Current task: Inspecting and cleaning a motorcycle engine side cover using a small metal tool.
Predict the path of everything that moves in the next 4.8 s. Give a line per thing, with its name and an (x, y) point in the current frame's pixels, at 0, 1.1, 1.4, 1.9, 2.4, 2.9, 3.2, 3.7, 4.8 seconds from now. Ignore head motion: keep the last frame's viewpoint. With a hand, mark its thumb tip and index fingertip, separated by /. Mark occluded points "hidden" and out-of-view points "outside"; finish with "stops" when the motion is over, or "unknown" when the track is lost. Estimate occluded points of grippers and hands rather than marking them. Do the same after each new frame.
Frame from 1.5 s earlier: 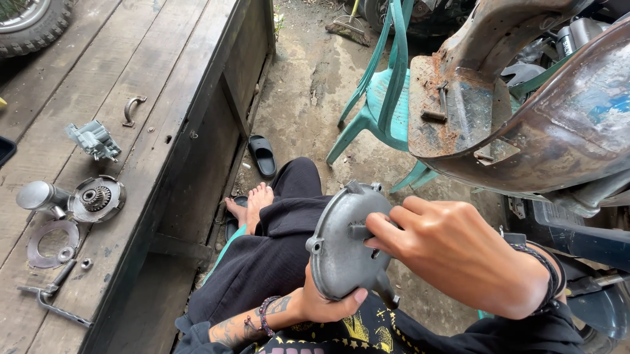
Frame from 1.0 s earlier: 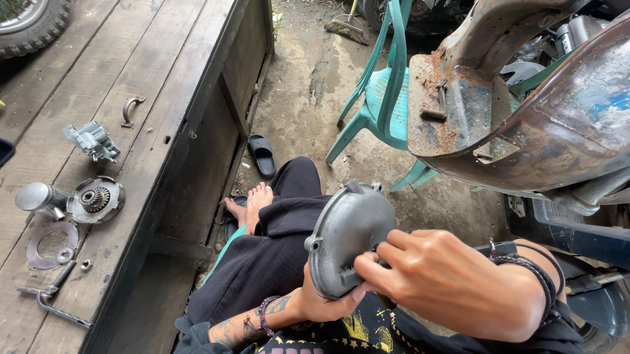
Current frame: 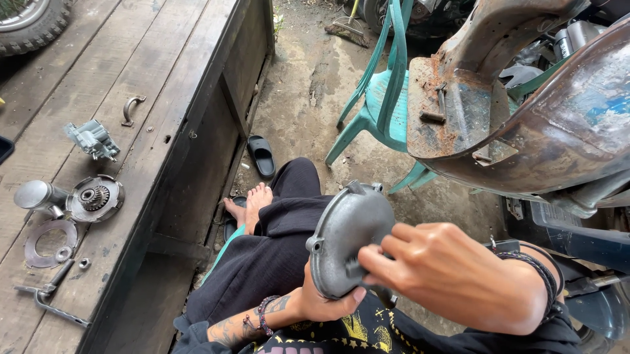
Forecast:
round gray metal engine cover: (351, 243) (349, 242) (350, 243) (348, 242) (350, 243) (349, 242) (347, 242) (341, 243) (333, 229)
small dark-handled wire brush: (356, 266) (356, 235) (356, 246) (354, 223) (352, 278) (358, 239) (358, 247) (358, 244) (368, 260)
left hand: (360, 289)/(359, 253) (357, 288)/(348, 248) (357, 292)/(350, 250) (356, 289)/(343, 243) (360, 289)/(353, 274) (357, 290)/(348, 245) (356, 286)/(347, 247) (350, 286)/(339, 247) (342, 275)/(335, 239)
right hand: (365, 281)/(383, 265) (370, 241)/(387, 239) (367, 254)/(383, 250) (369, 226)/(387, 231) (385, 270)/(382, 275) (369, 249)/(391, 243) (369, 258)/(386, 248) (367, 255)/(390, 246) (375, 273)/(383, 257)

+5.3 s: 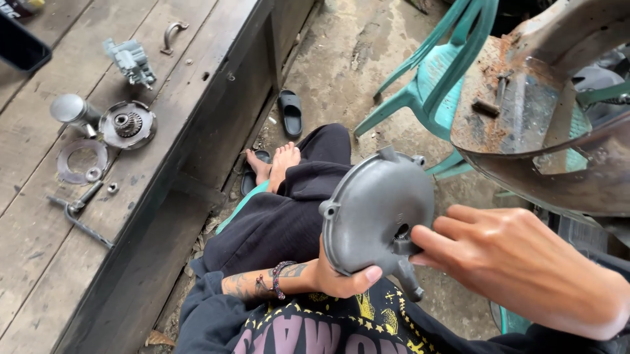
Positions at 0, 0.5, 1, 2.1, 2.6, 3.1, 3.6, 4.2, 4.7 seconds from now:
round gray metal engine cover: (378, 216) (375, 217) (372, 219) (370, 212) (371, 211) (368, 214) (363, 216) stops
small dark-handled wire brush: (407, 247) (399, 268) (399, 270) (400, 250) (401, 235) (396, 262) (408, 244) (423, 188) (417, 189)
left hand: (373, 268)/(364, 208) (370, 271)/(377, 237) (368, 275)/(375, 243) (361, 260)/(349, 204) (365, 259)/(351, 197) (360, 263)/(347, 209) (354, 270)/(341, 216) (351, 259)/(331, 201) (348, 264)/(331, 207)
right hand: (416, 263)/(440, 250) (406, 283)/(433, 269) (410, 285)/(431, 270) (417, 258)/(430, 250) (415, 251)/(428, 238) (408, 275)/(426, 262) (434, 243)/(448, 253) (412, 206)/(449, 181) (401, 211)/(434, 176)

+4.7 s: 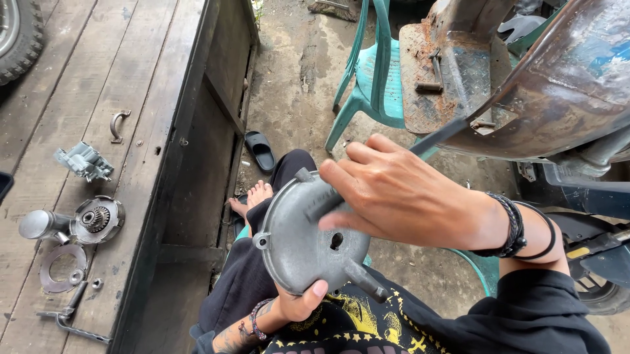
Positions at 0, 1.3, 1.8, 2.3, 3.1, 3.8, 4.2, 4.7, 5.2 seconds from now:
small dark-handled wire brush: (327, 205) (330, 201) (329, 203) (344, 213) (343, 196) (348, 250) (348, 217) (347, 199) (347, 257)
left hand: (320, 285)/(289, 237) (323, 275)/(299, 224) (319, 271)/(292, 219) (322, 269)/(298, 218) (318, 268)/(294, 218) (321, 268)/(301, 223) (321, 268)/(297, 218) (318, 268)/(296, 217) (320, 273)/(298, 228)
right hand: (317, 230)/(341, 187) (331, 215)/(355, 200) (331, 218)/(357, 203) (349, 228)/(370, 214) (348, 213)/(367, 197) (359, 250)/(371, 244) (356, 233)/(371, 215) (355, 217)/(363, 196) (355, 271)/(371, 249)

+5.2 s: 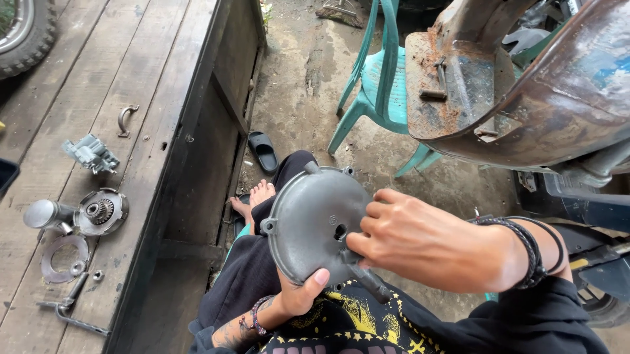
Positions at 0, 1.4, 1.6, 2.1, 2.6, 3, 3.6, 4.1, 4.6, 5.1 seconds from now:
small dark-handled wire brush: (350, 256) (346, 267) (349, 208) (347, 259) (349, 255) (347, 217) (344, 229) (343, 226) (342, 254) (343, 274)
right hand: (358, 270)/(375, 248) (355, 276)/(370, 256) (354, 223)/(369, 205) (357, 274)/(367, 251) (357, 261)/(374, 250) (356, 234)/(369, 217) (353, 241)/(371, 227) (353, 241)/(366, 223) (359, 244)/(370, 250) (364, 259)/(375, 267)

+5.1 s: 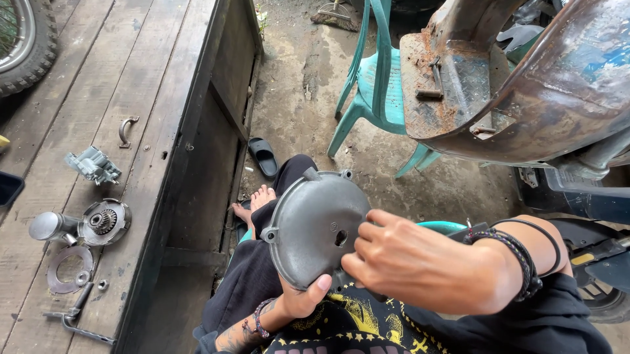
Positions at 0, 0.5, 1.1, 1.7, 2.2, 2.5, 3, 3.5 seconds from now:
small dark-handled wire brush: (344, 276) (342, 276) (343, 271) (343, 268) (343, 267) (345, 268) (346, 270) (340, 229)
left hand: (324, 280)/(295, 238) (321, 277)/(302, 234) (324, 277)/(304, 232) (326, 276)/(308, 235) (325, 275)/(309, 231) (323, 276)/(304, 230) (325, 281)/(301, 236) (322, 270)/(298, 223)
right hand: (364, 261)/(375, 268) (363, 258)/(377, 268) (359, 260)/(373, 261) (351, 276)/(369, 259) (351, 273)/(367, 258) (355, 260)/(372, 261) (356, 261)/(374, 263) (348, 239)/(367, 228)

